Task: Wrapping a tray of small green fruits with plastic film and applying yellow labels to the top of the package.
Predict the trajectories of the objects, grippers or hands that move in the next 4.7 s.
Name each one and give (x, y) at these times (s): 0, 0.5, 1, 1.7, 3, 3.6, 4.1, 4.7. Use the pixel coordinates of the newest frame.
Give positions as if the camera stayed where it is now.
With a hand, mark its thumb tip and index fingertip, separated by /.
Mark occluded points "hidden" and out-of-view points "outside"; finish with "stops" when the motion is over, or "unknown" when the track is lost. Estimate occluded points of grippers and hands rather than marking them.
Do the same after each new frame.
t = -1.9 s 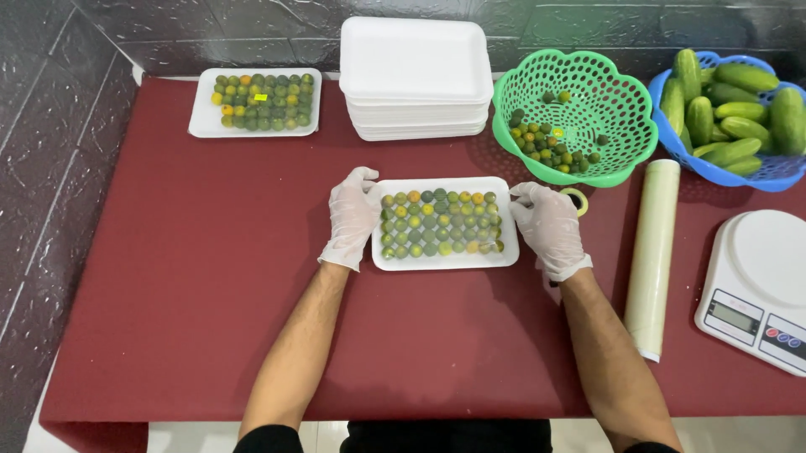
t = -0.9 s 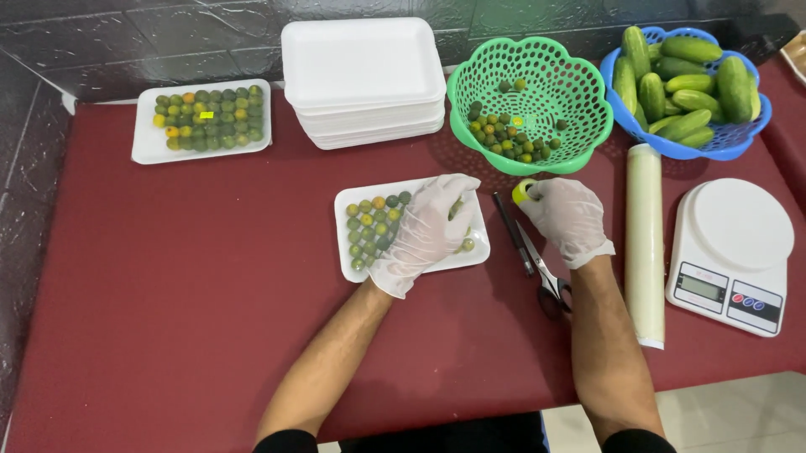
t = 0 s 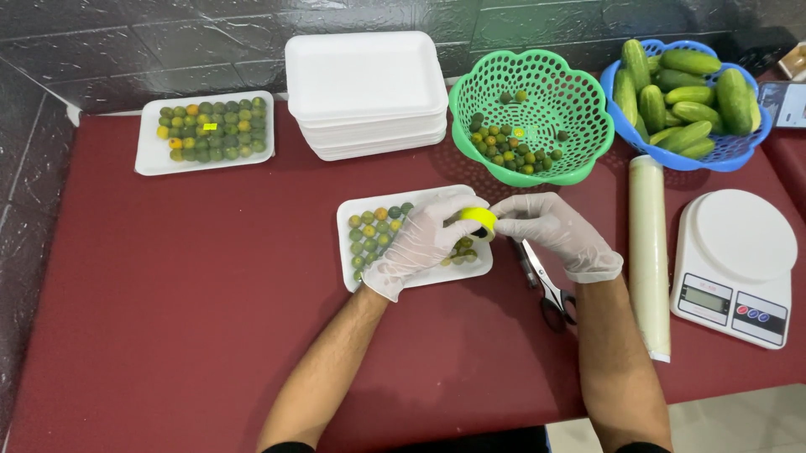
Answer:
roll of yellow labels: (477, 223) (457, 212) (450, 230) (449, 260) (430, 234) stops
black pen: (521, 253) (513, 236) (507, 189) (478, 209) (512, 230) (510, 229) (507, 231) (503, 232)
left hand: (490, 222)/(493, 196) (464, 213)/(467, 187) (446, 229)/(456, 207) (447, 257)/(461, 240) (438, 231)/(449, 209) stops
right hand: (483, 232)/(479, 220) (505, 237)/(518, 234) (504, 186)/(495, 169) (449, 228)/(450, 221) (451, 234)/(460, 233) (449, 230)/(462, 233) (447, 232)/(459, 235) (443, 233)/(453, 234)

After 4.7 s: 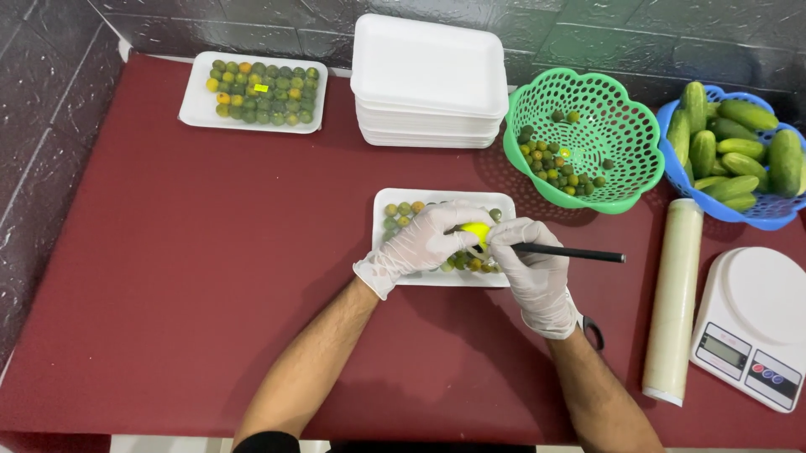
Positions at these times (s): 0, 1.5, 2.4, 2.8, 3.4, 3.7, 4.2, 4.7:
right hand: (488, 240)/(499, 242) (491, 235)/(502, 241) (495, 234)/(506, 241) (494, 231)/(505, 239) (496, 231)/(506, 239) (495, 229)/(505, 238) (498, 230)/(510, 238) (502, 230)/(512, 238)

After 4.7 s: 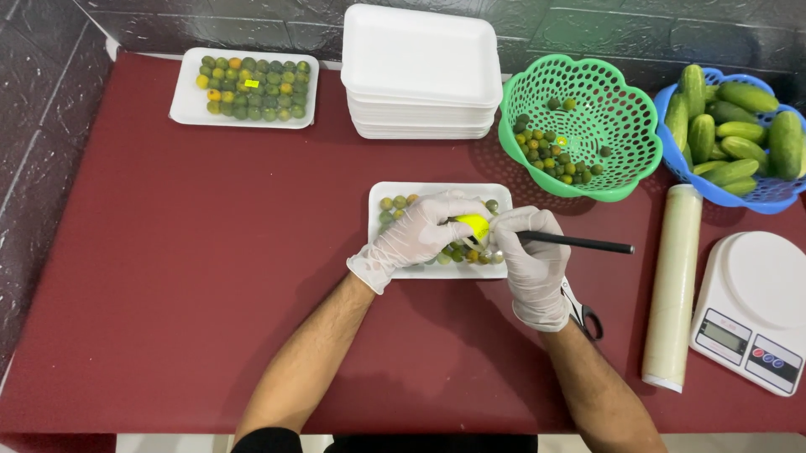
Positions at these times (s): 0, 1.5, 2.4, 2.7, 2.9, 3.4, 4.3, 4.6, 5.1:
roll of yellow labels: (472, 230) (474, 231) (483, 250) (486, 259) (486, 258) (490, 262) (488, 265) (479, 271) (487, 261)
black pen: (563, 240) (567, 241) (566, 221) (550, 216) (550, 215) (532, 219) (534, 224) (548, 222) (545, 219)
left hand: (484, 230)/(498, 208) (484, 228)/(498, 209) (488, 248)/(508, 229) (492, 257)/(513, 237) (492, 254)/(509, 236) (499, 248)/(516, 239) (491, 258)/(509, 241) (489, 270)/(511, 258) (495, 247)/(514, 243)
right hand: (495, 221)/(505, 229) (499, 216)/(511, 226) (508, 208)/(514, 210) (501, 214)/(499, 225) (533, 207)/(486, 211) (499, 213)/(468, 201) (513, 214)/(474, 218) (540, 220)/(483, 226) (518, 221)/(473, 230)

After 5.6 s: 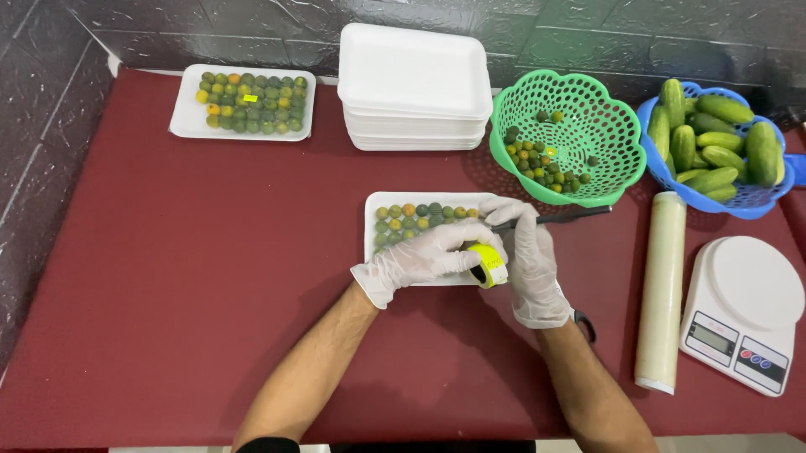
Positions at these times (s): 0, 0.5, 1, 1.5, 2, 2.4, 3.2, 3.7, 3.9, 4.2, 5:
roll of yellow labels: (486, 266) (486, 266) (477, 242) (473, 238) (468, 238) (466, 237) (465, 236) (423, 190) (423, 190) (425, 190) (429, 197)
black pen: (549, 219) (542, 218) (534, 238) (531, 251) stops
small yellow label sticker: hidden hidden hidden hidden hidden hidden (481, 231) hidden hidden hidden (440, 236)
left hand: (490, 256)/(505, 247) (491, 261)/(507, 246) (478, 243)/(492, 225) (478, 231)/(490, 210) (477, 231)/(489, 207) (483, 261)/(492, 218) (480, 255)/(490, 219) (443, 208)/(436, 167) (443, 206)/(434, 166) (447, 208)/(437, 167) (448, 214)/(443, 174)
right hand: (537, 213)/(496, 222) (516, 209)/(504, 218) (526, 249)/(536, 246) (526, 248)/(539, 233) (473, 252)/(480, 224) (475, 247)/(480, 227) (488, 229)/(490, 227) (466, 230)/(460, 227) (457, 229)/(454, 232) (451, 232)/(452, 237) (459, 241)/(447, 235)

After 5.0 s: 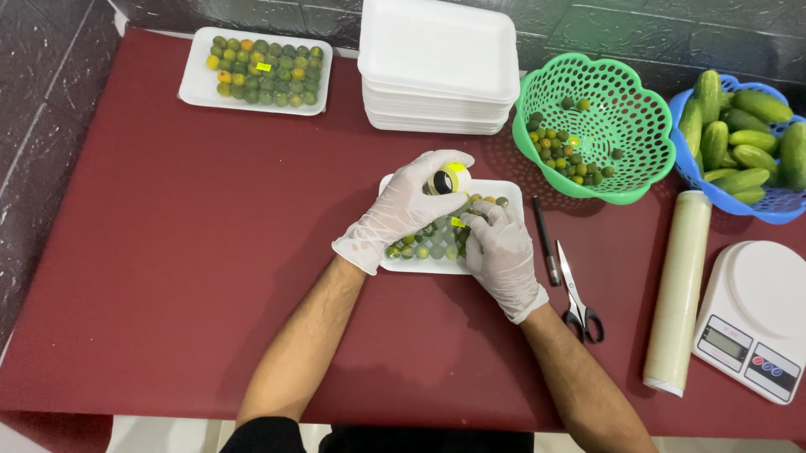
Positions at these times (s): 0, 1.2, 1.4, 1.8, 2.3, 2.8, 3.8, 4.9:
film-wrapped white tray of small green fruits: (451, 225) (451, 225) (451, 225) (451, 225) (451, 225) (453, 227) (300, 172) (255, 63)
roll of yellow labels: (450, 180) (501, 210) (542, 205) (569, 222) stops
small yellow label sticker: (457, 221) hidden hidden (464, 224) (464, 224) (462, 225) (296, 165) (247, 52)
left hand: (471, 199)/(468, 157) (500, 245)/(524, 174) (488, 221)/(502, 160) (440, 196)/(449, 162) (389, 208)/(384, 181) (388, 224)/(381, 196) (216, 151)/(208, 135) (179, 33)/(178, 28)
right hand: (476, 228)/(465, 221) (503, 218)/(506, 217) (538, 219)/(549, 212) (561, 233)/(569, 226) (566, 237)/(572, 226) (524, 241)/(527, 228) (366, 187)/(364, 178) (311, 76)/(315, 57)

